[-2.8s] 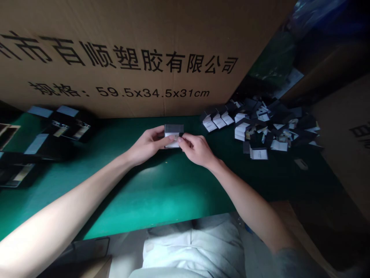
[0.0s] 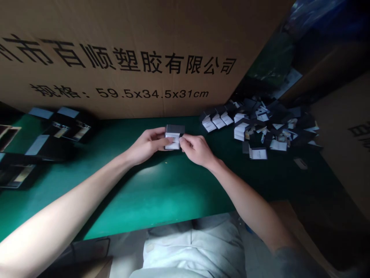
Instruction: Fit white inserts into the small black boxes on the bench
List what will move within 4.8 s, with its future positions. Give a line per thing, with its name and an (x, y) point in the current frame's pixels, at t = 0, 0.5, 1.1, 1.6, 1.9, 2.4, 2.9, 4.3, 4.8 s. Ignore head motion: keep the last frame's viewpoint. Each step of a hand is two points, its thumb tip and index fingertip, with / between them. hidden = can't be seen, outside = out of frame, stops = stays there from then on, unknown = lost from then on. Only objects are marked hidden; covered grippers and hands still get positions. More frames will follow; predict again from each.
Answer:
right hand: (179, 139)/(185, 149) (182, 138)/(190, 149) (323, 121)/(322, 113) (309, 145)/(307, 141) (307, 145)/(306, 141) (307, 146)/(304, 141) (293, 139)/(288, 138) (289, 136)/(286, 135) (279, 132)/(287, 118)

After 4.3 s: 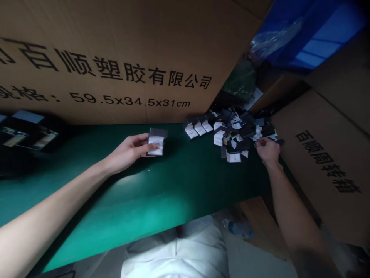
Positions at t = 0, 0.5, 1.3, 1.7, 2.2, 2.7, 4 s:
right hand: (258, 142)/(256, 141) (251, 139)/(256, 127) (258, 135)/(261, 128) (259, 138)/(259, 133) (250, 140)/(252, 136) (249, 140)/(250, 138) (170, 135)/(176, 131)

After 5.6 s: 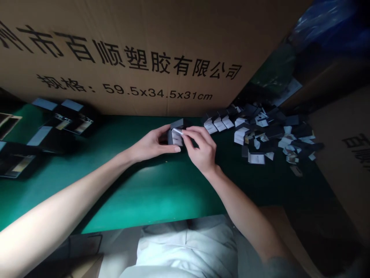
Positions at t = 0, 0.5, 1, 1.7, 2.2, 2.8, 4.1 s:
white square insert: (178, 132) (181, 129) (181, 128) (181, 126) (180, 125) (179, 124) (177, 123)
left hand: (183, 150)/(182, 131) (182, 148)/(181, 130) (183, 147)/(183, 133) (181, 143)/(182, 134) stops
right hand: (187, 135)/(180, 133) (186, 134)/(180, 129) (191, 132)/(181, 128) (192, 134)/(181, 127) (190, 135)/(179, 126) (188, 136)/(183, 125) (187, 141)/(183, 122)

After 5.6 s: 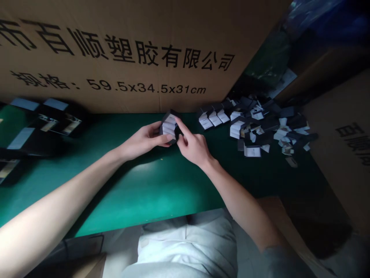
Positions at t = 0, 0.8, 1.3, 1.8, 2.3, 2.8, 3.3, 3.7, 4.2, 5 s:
small black hinged box with white lining: (169, 127) (169, 127) (169, 128) (171, 128) (172, 127) (176, 123) (180, 127) (179, 130) (178, 132) (179, 136)
left hand: (175, 137)/(176, 128) (175, 138)/(176, 128) (175, 141)/(176, 128) (175, 141)/(177, 131) (173, 138)/(178, 126) (169, 128)/(175, 118) (170, 130)/(174, 117) (169, 129)/(174, 119) (170, 128)/(175, 121) (170, 129)/(175, 139)
right hand: (181, 137)/(175, 119) (181, 135)/(175, 120) (181, 135)/(171, 123) (182, 135)/(170, 122) (179, 132)/(172, 120) (175, 134)/(174, 119) (175, 132)/(181, 133) (180, 130)/(178, 130) (180, 131)/(179, 133) (180, 134)/(175, 138)

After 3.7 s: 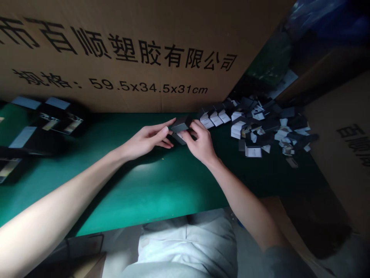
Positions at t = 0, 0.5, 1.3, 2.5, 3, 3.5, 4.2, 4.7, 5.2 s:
small black hinged box with white lining: (180, 130) (180, 132) (180, 136) (290, 114) (294, 115) (290, 115) hidden hidden hidden
open black box with gold interior: (36, 141) (36, 141) (36, 141) (36, 141) (36, 141) (36, 141) (36, 141) (33, 148) (109, 114)
left hand: (171, 128)/(176, 119) (172, 128)/(176, 121) (172, 129)/(176, 139) (174, 133)/(178, 135) (174, 135)/(178, 137) (174, 136)/(178, 139) (173, 137)/(171, 142) (169, 131)/(170, 135) (164, 124)/(170, 135)
right hand: (182, 130)/(179, 130) (181, 131)/(180, 133) (181, 134)/(176, 138) (291, 113)/(291, 110) (294, 105)/(299, 111) (292, 104)/(298, 116) (41, 167)/(5, 136) (24, 155)/(42, 143) (128, 124)/(123, 104)

